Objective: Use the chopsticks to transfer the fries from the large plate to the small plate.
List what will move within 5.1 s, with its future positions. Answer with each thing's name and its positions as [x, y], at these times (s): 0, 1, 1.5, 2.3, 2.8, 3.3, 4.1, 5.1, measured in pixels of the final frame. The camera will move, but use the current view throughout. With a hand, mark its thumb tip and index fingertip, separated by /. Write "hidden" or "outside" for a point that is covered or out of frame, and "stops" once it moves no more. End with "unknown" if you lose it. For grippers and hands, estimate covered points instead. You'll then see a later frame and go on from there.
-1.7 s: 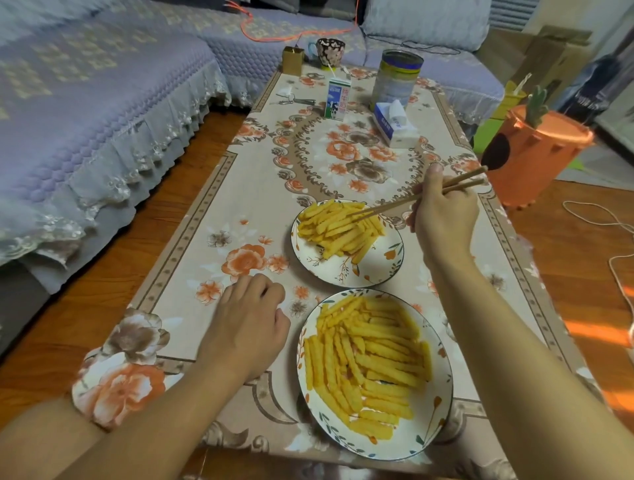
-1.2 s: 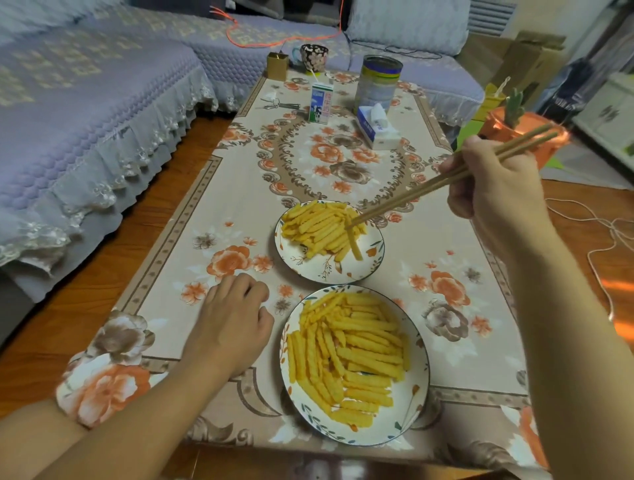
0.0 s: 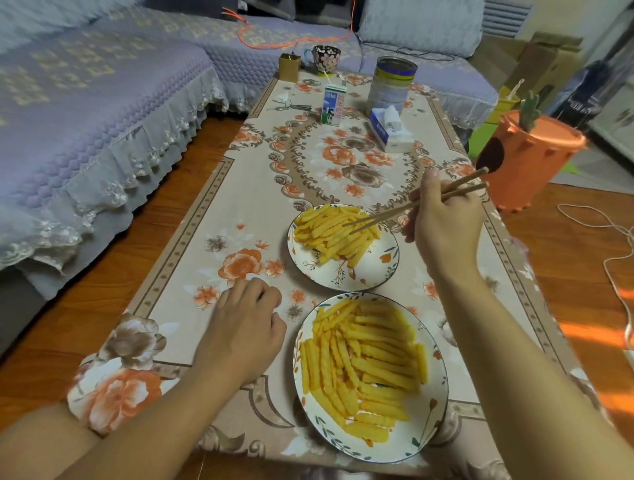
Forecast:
pair of wooden chopsticks: [418, 203] [403, 212] [463, 230] [432, 243] [453, 233] [363, 232] [485, 393] [444, 245]
yellow crinkle-cut fry: hidden hidden [357, 303] [357, 326] hidden hidden hidden hidden
short yellow fry piece: hidden [311, 260] [311, 260] [311, 260] [311, 260] [311, 260] [342, 411] hidden
right hand: [434, 167]/[408, 202] [422, 181]/[397, 211] [469, 187]/[456, 227] [429, 195]/[420, 243] [448, 191]/[440, 229] [363, 197]/[351, 231] [501, 349]/[469, 386] [469, 229]/[443, 239]

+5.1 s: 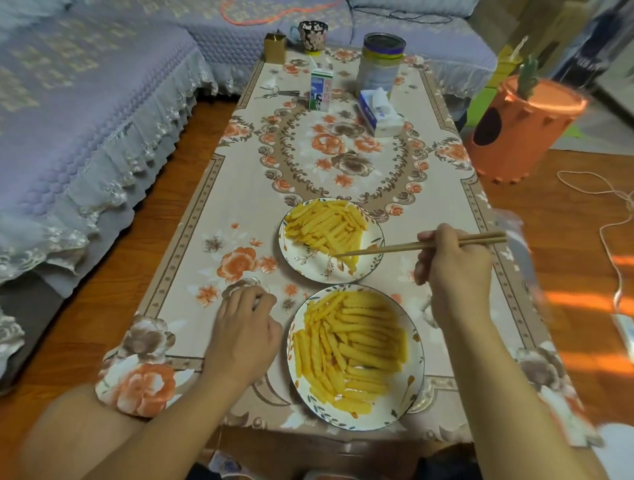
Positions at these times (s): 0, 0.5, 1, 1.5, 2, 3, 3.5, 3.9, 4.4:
pair of wooden chopsticks: [421, 245] [447, 298] [434, 236] [437, 223] [506, 220] [428, 233] [455, 228] [527, 261] [486, 290]
yellow crinkle-cut fry: [345, 258] [348, 323] hidden hidden hidden hidden hidden hidden hidden
yellow crinkle-cut fry: hidden [362, 252] [362, 252] [365, 245] [381, 254] hidden hidden hidden hidden
yellow crinkle-cut fry: hidden hidden hidden hidden [364, 250] [364, 250] [373, 247] [399, 312] [384, 353]
right hand: [443, 230]/[419, 240] [485, 260]/[464, 283] [451, 207]/[427, 230] [458, 200]/[427, 218] [546, 183]/[505, 209] [443, 202]/[422, 228] [486, 200]/[451, 221] [541, 205]/[509, 256] [482, 249]/[466, 287]

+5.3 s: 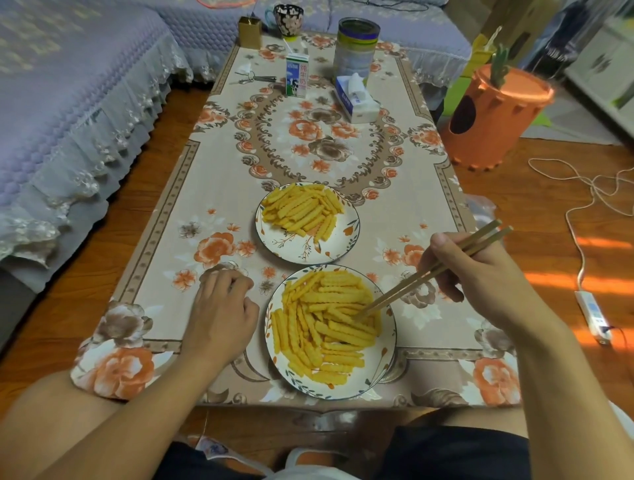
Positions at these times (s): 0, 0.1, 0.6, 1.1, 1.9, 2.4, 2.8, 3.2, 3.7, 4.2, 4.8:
pair of wooden chopsticks: [433, 271] [430, 276] [414, 216] [371, 214] [388, 285] [354, 221] [399, 286] [402, 310] [391, 217] [370, 203] [457, 227]
yellow crinkle-cut fry: hidden hidden [328, 228] [333, 235] [305, 321] hidden hidden hidden hidden hidden hidden
yellow crinkle-cut fry: hidden hidden [309, 232] [309, 232] [309, 232] [300, 236] [286, 312] [294, 330] hidden hidden hidden
yellow crinkle-cut fry: hidden hidden hidden hidden hidden hidden hidden hidden [307, 225] [308, 219] [361, 284]
right hand: [436, 231]/[420, 269] [436, 233]/[420, 273] [428, 187]/[405, 210] [377, 181]/[368, 212] [400, 243]/[375, 281] [356, 194]/[343, 218] [433, 240]/[390, 280] [428, 275]/[393, 306] [413, 191]/[387, 211] [394, 177]/[362, 199] [467, 180]/[441, 228]

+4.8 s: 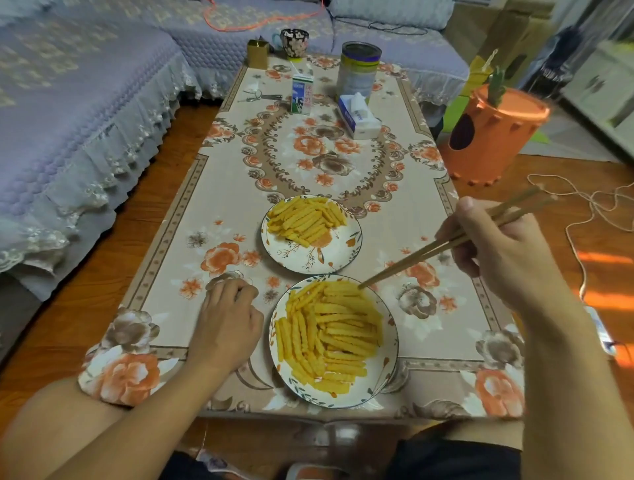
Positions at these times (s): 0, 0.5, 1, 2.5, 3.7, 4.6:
pair of wooden chopsticks: [456, 239] [426, 276] [434, 279] [390, 282] [343, 225] [455, 263]
yellow crinkle-cut fry: [365, 292] [348, 313] hidden hidden hidden hidden
right hand: [464, 194]/[441, 239] [423, 243]/[413, 276] [436, 243]/[419, 275] [409, 243]/[376, 282] [341, 201]/[333, 227] [485, 224]/[448, 258]

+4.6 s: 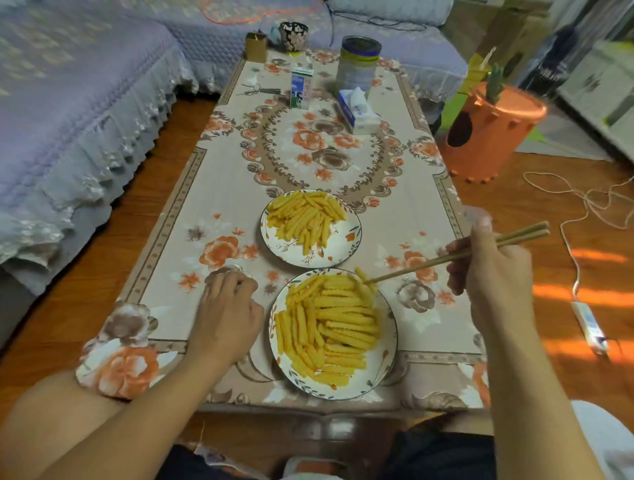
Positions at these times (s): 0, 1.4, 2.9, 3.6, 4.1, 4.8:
pair of wooden chopsticks: [456, 255] [459, 269] [429, 213] [397, 209] [362, 203] [362, 207]
yellow crinkle-cut fry: [367, 281] [385, 321] hidden hidden hidden hidden
right hand: [486, 217]/[449, 251] [472, 234]/[450, 266] [444, 183]/[417, 211] [410, 176]/[390, 204] [377, 172]/[355, 202] [374, 177]/[352, 209]

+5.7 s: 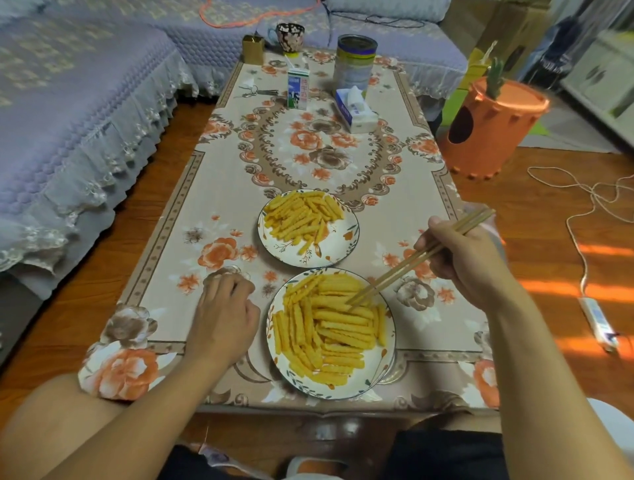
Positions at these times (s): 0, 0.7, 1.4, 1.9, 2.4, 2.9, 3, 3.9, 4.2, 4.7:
pair of wooden chopsticks: [421, 256] [352, 212] [407, 280] [408, 216] [354, 219] [397, 297] [394, 299] [345, 205] [377, 211] [422, 215]
yellow crinkle-cut fry: hidden [314, 231] [341, 343] hidden hidden hidden hidden hidden hidden hidden
yellow crinkle-cut fry: [306, 246] [306, 246] [306, 246] [306, 246] [317, 250] [344, 357] [341, 355] hidden hidden hidden
yellow crinkle-cut fry: hidden hidden hidden hidden hidden hidden hidden [306, 226] [324, 238] [342, 266]
right hand: [430, 218]/[417, 248] [356, 183]/[356, 217] [405, 238]/[401, 277] [414, 189]/[395, 213] [357, 187]/[348, 221] [392, 253]/[389, 296] [387, 260]/[386, 298] [348, 180]/[341, 215] [387, 184]/[368, 209] [426, 178]/[411, 211]

